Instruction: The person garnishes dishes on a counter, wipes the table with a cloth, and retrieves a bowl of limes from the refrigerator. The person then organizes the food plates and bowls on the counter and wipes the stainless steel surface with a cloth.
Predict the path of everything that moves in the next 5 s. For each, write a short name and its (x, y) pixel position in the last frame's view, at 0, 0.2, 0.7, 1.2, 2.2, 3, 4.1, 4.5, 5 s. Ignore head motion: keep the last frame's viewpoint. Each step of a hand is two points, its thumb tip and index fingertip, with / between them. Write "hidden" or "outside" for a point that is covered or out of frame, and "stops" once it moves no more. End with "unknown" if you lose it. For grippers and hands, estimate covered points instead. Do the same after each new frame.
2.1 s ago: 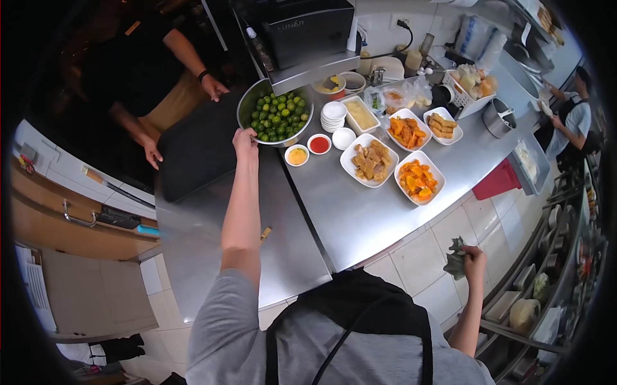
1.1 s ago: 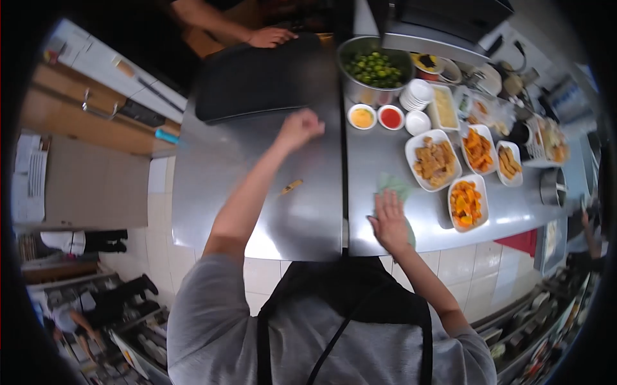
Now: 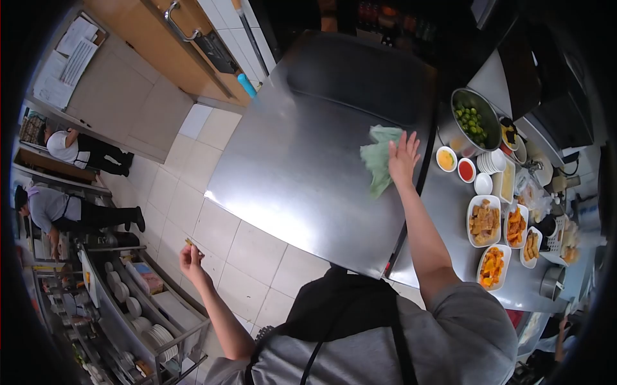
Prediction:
green cloth: (382, 157) (346, 124) (271, 221) (409, 305) (515, 295) hidden (499, 310) (535, 282) (539, 287)
wooden clothespin: (192, 244) (191, 249) (220, 213) (419, 229) (448, 244) (448, 244) (451, 210) (521, 221) (546, 251)
small empty white sauce dish: (483, 184) (483, 184) (483, 184) (483, 184) (483, 184) (507, 183) hidden hidden hidden
left hand: (192, 246)/(192, 246) (192, 250)/(192, 251) (223, 218)/(223, 218) (425, 239)/(423, 234) (482, 198)/(476, 192) (506, 173)/(503, 169) (438, 214)/(430, 210) (508, 219)/(503, 219) (535, 249)/(532, 248)
right hand: (385, 144)/(398, 132) (324, 126)/(346, 112) (279, 249)/(264, 233) (403, 299)/(400, 289) (523, 297)/(530, 295) unknown

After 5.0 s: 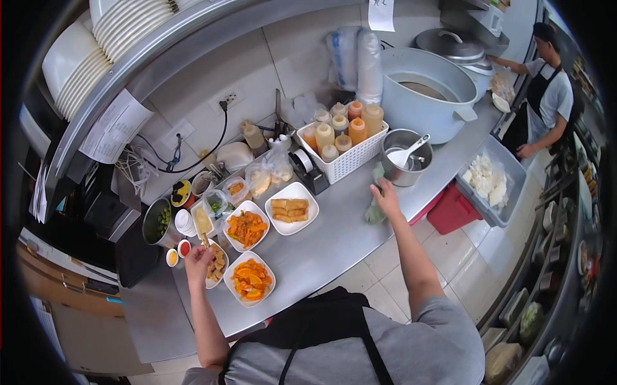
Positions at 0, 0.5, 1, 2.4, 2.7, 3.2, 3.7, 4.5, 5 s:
green cloth: (377, 197) (319, 271) (321, 247) (352, 234) (352, 234) (352, 234) (352, 234) (380, 201) (291, 297)
wooden clothespin: (205, 242) (202, 243) (174, 321) hidden hidden hidden hidden hidden hidden
left hand: (209, 249)/(208, 251) (209, 250)/(207, 252) (182, 322)/(182, 324) (173, 273)/(175, 276) (181, 258)/(181, 260) (178, 256)/(173, 251) (168, 282)/(165, 279) (204, 304)/(206, 302) (227, 281)/(234, 279)
right hand: (369, 197)/(372, 186) (333, 266)/(324, 260) (322, 257)/(319, 248) (361, 113)/(378, 105) (371, 117)/(385, 103) (367, 185)/(373, 184) (366, 232)/(365, 223) (376, 215)/(375, 204) (300, 296)/(296, 293)

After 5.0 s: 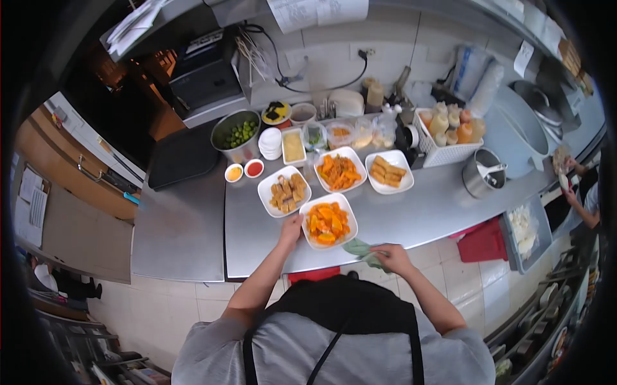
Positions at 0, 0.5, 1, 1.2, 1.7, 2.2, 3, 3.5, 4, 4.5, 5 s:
green cloth: (365, 252) (403, 224) (395, 221) (409, 221) (436, 221) (431, 216) (423, 208) stops
white bowl of glazed food with orange slices: (328, 221) (358, 219) (360, 215) (367, 221) (276, 241) (273, 246) (335, 225) (344, 217) stops
left hand: (300, 216)/(306, 216) (331, 229)/(337, 223) (336, 222)/(340, 213) (340, 231)/(347, 223) (256, 258)/(260, 248) (251, 264)/(256, 256) (319, 243)/(321, 238) (330, 236)/(332, 235) (246, 246)/(240, 247) (242, 247)/(246, 261) (258, 249)/(260, 257)
right hand: (379, 253)/(375, 249) (416, 215)/(405, 206) (394, 206)/(378, 199) (382, 208)/(365, 203) (430, 215)/(442, 206) (282, 268)/(278, 251) (463, 229)/(469, 227) (359, 278)/(360, 280) (316, 273)/(315, 270) (282, 275)/(287, 262) (298, 283)/(301, 278)

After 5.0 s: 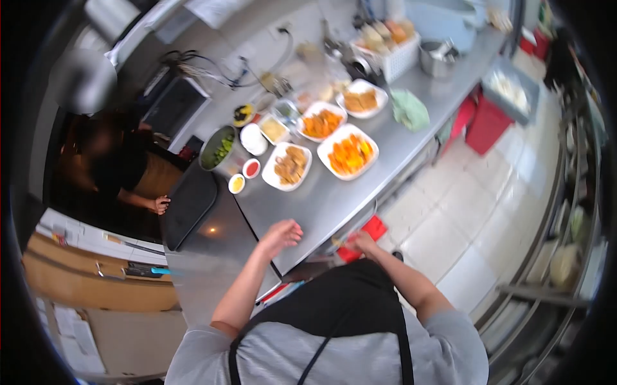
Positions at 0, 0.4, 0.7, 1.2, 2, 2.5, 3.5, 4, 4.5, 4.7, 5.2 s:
green cloth: (410, 110) (410, 110) (410, 110) (410, 110) (326, 175) (317, 194) (298, 230) (440, 111) (372, 135) (368, 168) (383, 124)
wooden clothespin: hidden (382, 192) (363, 114) (345, 125) (186, 225) stops
white bowl of glazed food with orange slices: (348, 153) (348, 153) (347, 152) (341, 156) (193, 243) stops
white bowl of fried pork pieces: (287, 167) (287, 167) (287, 167) (287, 167) (287, 167) (310, 169) (223, 238) stops
white bowl of orange stir-fry: (322, 122) (322, 122) (322, 122) (322, 122) (322, 122) (322, 122) (322, 122) (322, 125) (346, 153) (331, 165) (226, 272)
left hand: (291, 220)/(298, 227) (327, 188)/(330, 188) (343, 173)/(340, 170) (334, 183)/(333, 174) (238, 239)/(240, 236) (300, 194)/(299, 184) (234, 244)/(231, 241) (326, 140)/(319, 137) (333, 166)/(335, 159) (325, 179)/(326, 172) (236, 276)/(233, 273)
right hand: (349, 243)/(350, 237) (389, 188)/(387, 185) (369, 108)/(366, 101) (364, 98)/(367, 96) (339, 189)/(329, 178) (317, 146)/(305, 153) (318, 230)/(299, 226) (440, 115)/(436, 105) (359, 118)/(349, 124) (354, 145)/(346, 153) (382, 101)/(383, 101)

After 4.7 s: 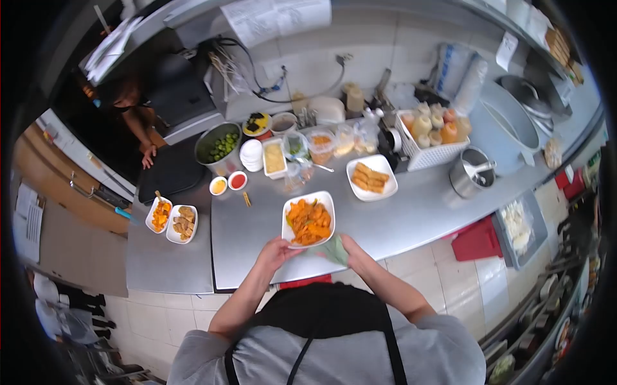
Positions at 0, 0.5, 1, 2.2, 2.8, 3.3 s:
green cloth: (335, 249) (377, 210) (377, 210) (287, 251) (300, 208) (437, 311)
white bowl of orange stir-fry: (308, 220) (175, 252) (156, 258) (163, 233) (163, 233) hidden
white bowl of spring rolls: (371, 178) (371, 178) (266, 225) (161, 249) hidden hidden
left hand: (288, 244)/(295, 235) (179, 273)/(178, 266) (153, 269)/(153, 265) (141, 272)/(142, 269) (263, 245)/(267, 244) (296, 221)/(286, 206)
right hand: (333, 228)/(321, 230) (390, 189)/(393, 187) (295, 233)/(294, 226) (242, 254)/(244, 243) (298, 231)/(304, 217) (453, 312)/(455, 310)

